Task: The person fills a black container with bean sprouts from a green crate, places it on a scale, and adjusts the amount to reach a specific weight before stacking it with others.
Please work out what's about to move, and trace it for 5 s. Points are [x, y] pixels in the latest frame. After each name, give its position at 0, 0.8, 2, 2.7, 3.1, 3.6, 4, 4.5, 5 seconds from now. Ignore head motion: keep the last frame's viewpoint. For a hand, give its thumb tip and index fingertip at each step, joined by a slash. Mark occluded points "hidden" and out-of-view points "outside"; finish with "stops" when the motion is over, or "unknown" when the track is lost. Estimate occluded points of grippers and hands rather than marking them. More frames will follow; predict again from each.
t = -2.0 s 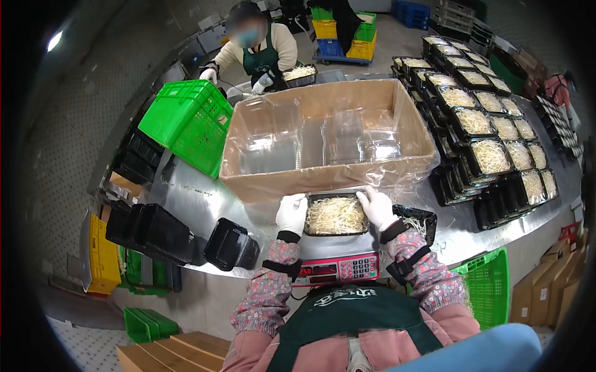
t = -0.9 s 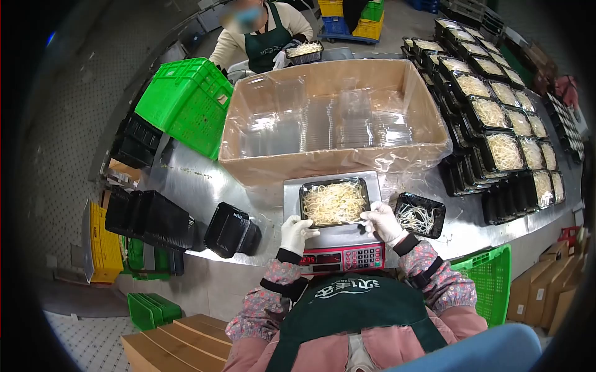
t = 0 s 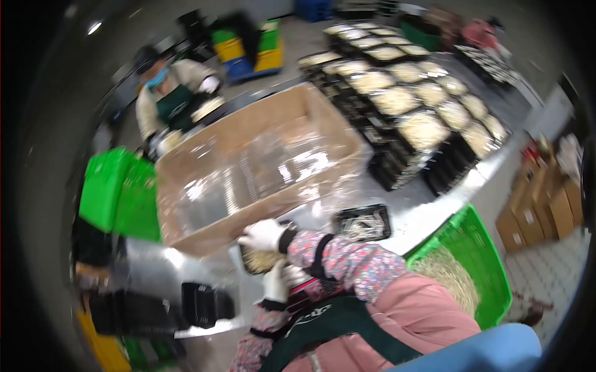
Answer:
lidded black tray of bean sprouts: [264, 251] [339, 237] [419, 196] stops
left hand: [279, 260]/[290, 267] [324, 253]/[329, 249] [361, 235]/[365, 232] [301, 256]/[307, 252] [303, 259]/[308, 253] [384, 269]/[389, 258] [438, 279]/[443, 261] [451, 295]/[456, 273] [438, 278]/[438, 256]
right hand: [240, 240]/[253, 237] [409, 191]/[420, 181] [401, 211]/[420, 183] [400, 216]/[415, 181] [405, 213]/[413, 192] [481, 307]/[496, 304] [470, 310]/[485, 304] [439, 323]/[447, 304] [464, 301]/[474, 282]

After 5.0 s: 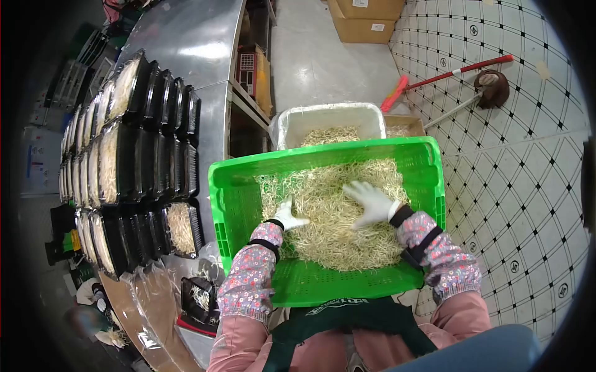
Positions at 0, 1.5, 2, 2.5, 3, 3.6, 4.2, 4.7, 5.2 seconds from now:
open black plastic tray: [198, 298] [198, 298] [198, 298] [198, 298] [198, 298] [199, 297] [199, 287] [200, 281] [178, 314]
handful of bean sprouts: hidden hidden hidden hidden hidden [340, 215] [342, 226] [344, 218] [191, 322]
left hand: [309, 223]/[288, 195] [336, 195]/[321, 172] [342, 266]/[337, 223] [330, 256]/[337, 229] [312, 249]/[304, 230] [200, 315]/[186, 318] [194, 312]/[197, 312] [197, 309]/[198, 306] [172, 347]/[159, 346]
right hand: [354, 227]/[345, 187] [360, 181]/[369, 165] [367, 256]/[356, 224] [381, 204]/[379, 184] [345, 206]/[354, 182] [345, 230]/[339, 197] [349, 245]/[337, 208] [350, 233]/[341, 195] [200, 318]/[189, 317]

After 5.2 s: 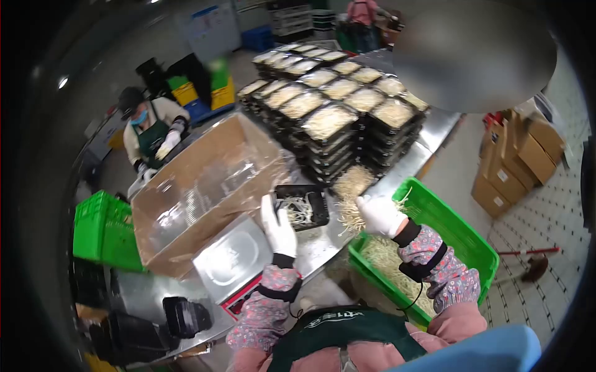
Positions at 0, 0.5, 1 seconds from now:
open black plastic tray: [301, 207] [233, 248] [231, 244]
handful of bean sprouts: [354, 214] [233, 253] [236, 241]
left hand: [281, 211]/[268, 197] [218, 252]/[201, 243] [231, 250]/[221, 237]
right hand: [369, 217]/[366, 208] [230, 254]/[221, 250] [255, 244]/[237, 224]

